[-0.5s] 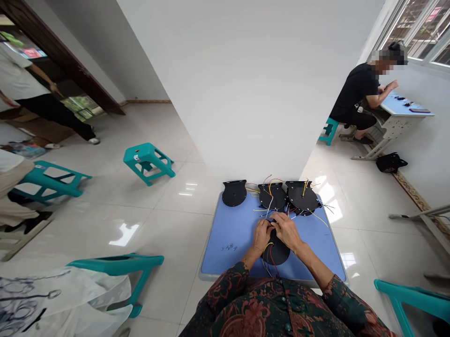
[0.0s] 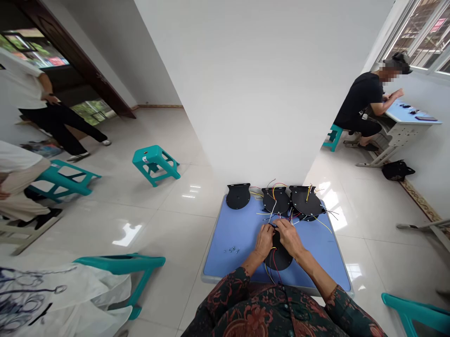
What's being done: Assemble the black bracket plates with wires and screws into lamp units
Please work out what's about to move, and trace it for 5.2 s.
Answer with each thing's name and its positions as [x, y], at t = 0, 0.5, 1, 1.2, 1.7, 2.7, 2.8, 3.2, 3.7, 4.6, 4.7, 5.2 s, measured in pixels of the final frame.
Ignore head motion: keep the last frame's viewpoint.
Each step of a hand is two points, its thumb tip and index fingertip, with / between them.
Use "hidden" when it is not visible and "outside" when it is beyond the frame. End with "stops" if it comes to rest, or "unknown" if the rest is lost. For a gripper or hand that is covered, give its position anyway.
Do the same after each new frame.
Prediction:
black bracket plate with wires: [278, 255] [279, 252] [276, 248] [276, 248] [276, 248] [285, 251] [285, 250] [287, 247] [287, 246] [288, 246] [289, 246] [293, 246]
small screwdriver: [276, 227] [286, 228] [287, 233] [292, 237] [294, 250] [305, 245] [301, 240] [302, 230] [300, 228] [292, 225] stops
left hand: [272, 232]/[275, 231] [275, 231]/[274, 231] [244, 240]/[244, 242] [231, 248]/[232, 249] [256, 256]/[256, 254] [281, 272]/[281, 239] [276, 272]/[279, 238] [271, 258]/[283, 235] [269, 254]/[284, 234] [270, 253]/[284, 234] [271, 253]/[284, 233] [286, 241]/[285, 224]
right hand: [279, 227]/[270, 225] [286, 223]/[282, 221] [290, 227]/[288, 226] [293, 228]/[289, 225] [293, 236]/[292, 240] [309, 232]/[308, 240] [306, 231]/[306, 237] [301, 226]/[298, 227] [301, 225]/[297, 226] [295, 222]/[292, 226] [294, 222]/[292, 226] [291, 222]/[290, 222]

